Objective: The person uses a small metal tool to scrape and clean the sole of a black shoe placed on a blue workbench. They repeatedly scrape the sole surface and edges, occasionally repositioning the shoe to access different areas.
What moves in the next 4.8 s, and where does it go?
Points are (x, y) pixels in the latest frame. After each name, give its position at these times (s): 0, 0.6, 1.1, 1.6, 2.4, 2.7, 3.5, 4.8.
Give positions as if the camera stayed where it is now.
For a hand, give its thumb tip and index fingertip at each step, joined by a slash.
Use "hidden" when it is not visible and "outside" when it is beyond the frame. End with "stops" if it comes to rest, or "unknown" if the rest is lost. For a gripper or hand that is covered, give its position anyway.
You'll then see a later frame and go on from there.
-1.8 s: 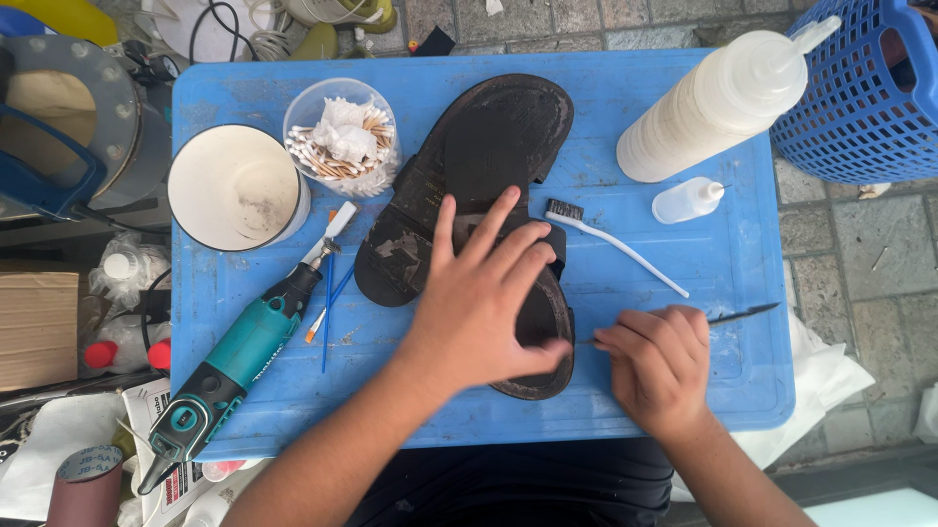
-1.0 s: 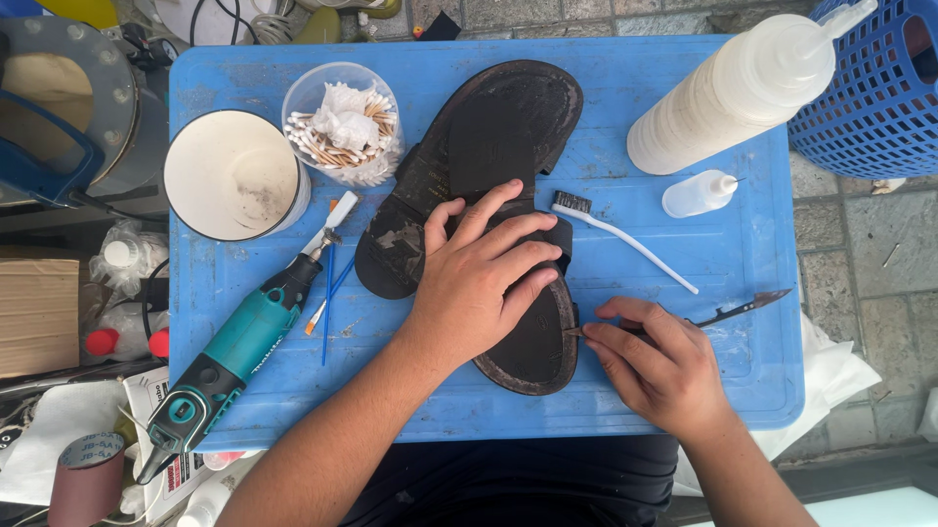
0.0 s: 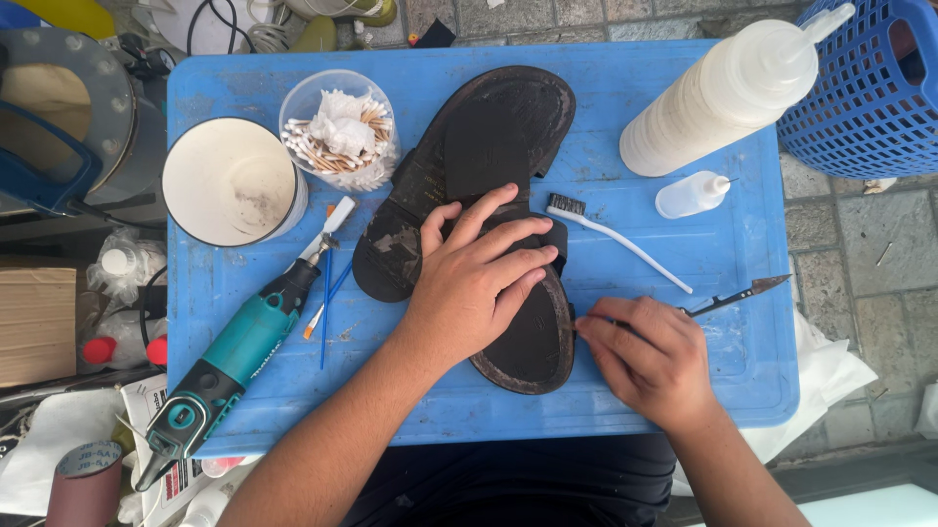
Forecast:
thin metal scraping tool: (703, 310) (705, 310) (706, 304) (711, 311) (720, 306) (712, 288) (721, 309) (733, 301)
left hand: (545, 277)/(552, 262) (545, 277)/(550, 262) (543, 279)/(550, 261) (543, 276)/(550, 261) (540, 273)/(550, 257) (540, 273)/(548, 257) (549, 373)/(568, 269) (553, 278)/(558, 268)
right hand: (584, 333)/(584, 323) (584, 341)/(584, 329) (589, 317)/(592, 304) (585, 333)/(588, 326) (590, 310)/(591, 298) (585, 321)/(579, 305) (610, 340)/(618, 331) (611, 319)/(622, 307)

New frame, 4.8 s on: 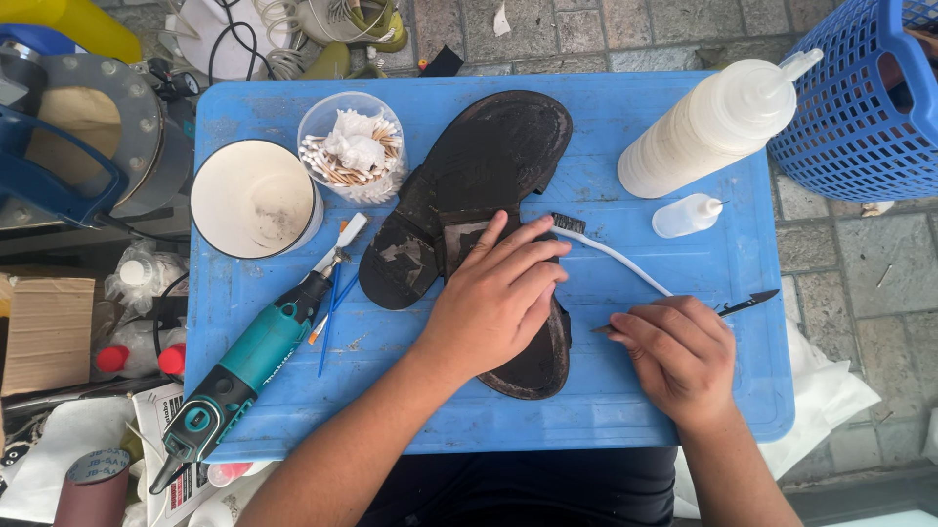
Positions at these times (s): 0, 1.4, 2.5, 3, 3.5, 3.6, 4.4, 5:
thin metal scraping tool: (724, 312) (712, 324) (716, 336) (715, 339) (714, 346) stops
left hand: (553, 289)/(557, 281) (537, 302)/(549, 294) stops
right hand: (608, 330)/(619, 318) (584, 338)/(586, 330) stops

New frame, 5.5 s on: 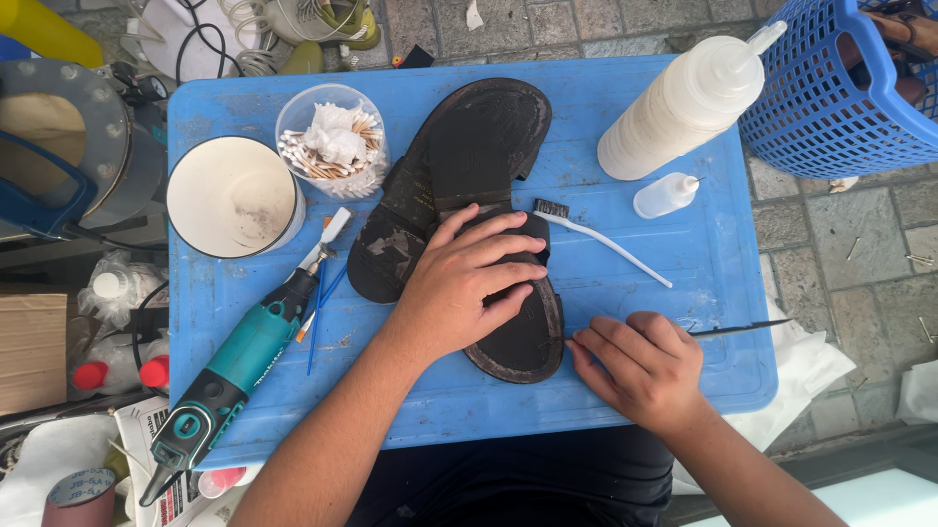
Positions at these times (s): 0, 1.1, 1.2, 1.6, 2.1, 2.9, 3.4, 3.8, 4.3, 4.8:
thin metal scraping tool: (701, 334) (700, 320) (698, 314) (699, 311) (699, 323) (696, 309) (728, 330) (727, 339) (721, 292) (717, 286)
left hand: (530, 292)/(539, 279) (528, 291)/(537, 278) (528, 292)/(539, 279) (529, 293)/(538, 280) (527, 293)/(537, 280) (525, 288)/(537, 277) (556, 383)/(542, 308) (490, 400)/(554, 298) (531, 380)/(581, 264) (537, 378)/(585, 264)
right hand: (575, 340)/(579, 333) (575, 325)/(579, 320) (574, 315)/(578, 306) (573, 313)/(579, 307) (575, 328)/(578, 322) (569, 309)/(575, 300) (609, 320)/(627, 319) (607, 324)/(622, 318) (622, 318)/(610, 304) (622, 307)/(606, 296)

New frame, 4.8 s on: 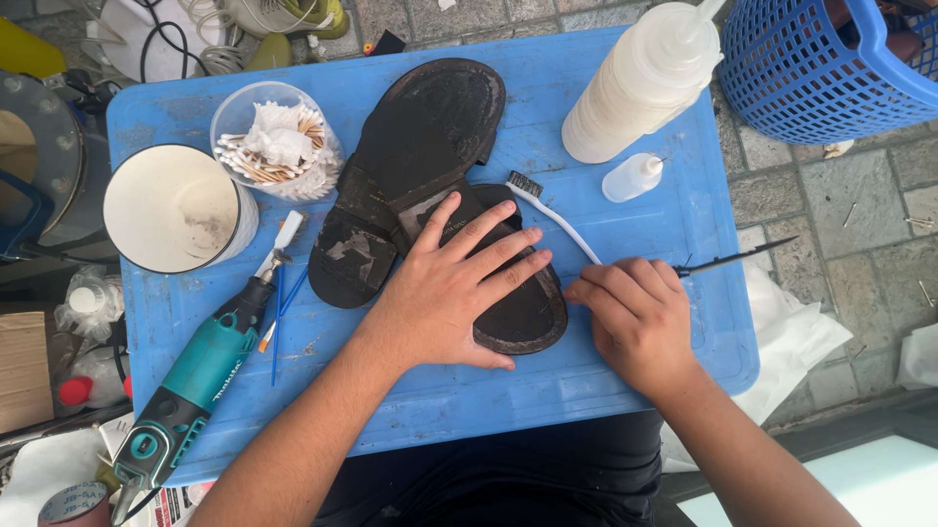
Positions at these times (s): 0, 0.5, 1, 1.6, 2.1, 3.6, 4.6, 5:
thin metal scraping tool: (689, 271) (690, 271) (684, 268) (687, 273) (686, 274) (688, 279) (694, 289) (693, 297)
right hand: (593, 297)/(574, 287) (592, 302)/(573, 296) (591, 298)/(570, 290) (592, 307)/(573, 302) (592, 301)/(570, 292) (591, 299)/(571, 292) (595, 305)/(575, 301) (595, 310)/(580, 307)

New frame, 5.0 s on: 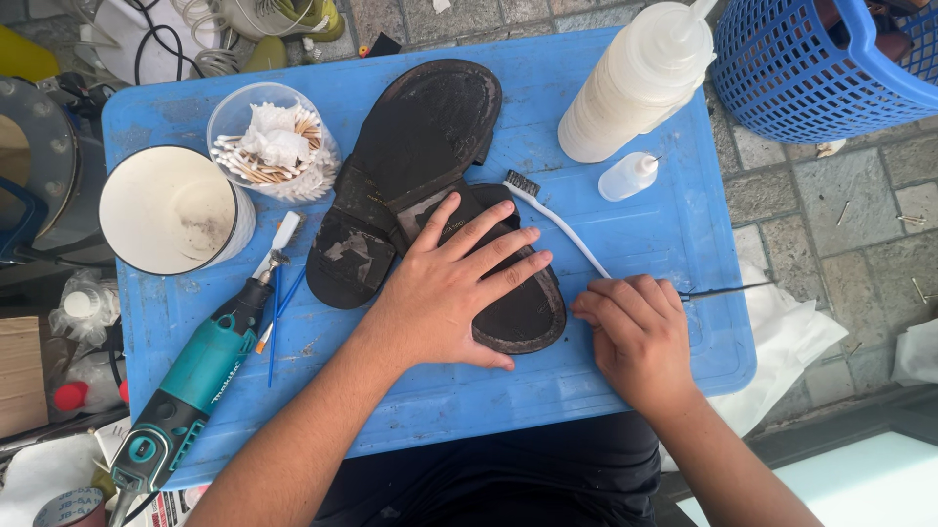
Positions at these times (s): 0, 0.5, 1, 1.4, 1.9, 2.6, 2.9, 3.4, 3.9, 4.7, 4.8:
thin metal scraping tool: (690, 294) (711, 314) (701, 316) (692, 260) (697, 275) (696, 270) (692, 270) (693, 275) (692, 275) (704, 333) (703, 334)
left hand: (506, 374)/(549, 257) (528, 388)/(552, 353) (536, 339)/(553, 259) (532, 331)/(546, 259) stops
right hand: (594, 308)/(579, 305) (608, 298)/(611, 292) (582, 315)/(586, 304) (570, 301)/(573, 287) (570, 306)/(576, 298) (566, 300)/(572, 286) (566, 299)/(572, 285) (565, 308)/(568, 297) (565, 303)/(566, 290) (569, 324)/(579, 319) (568, 332)/(577, 327)

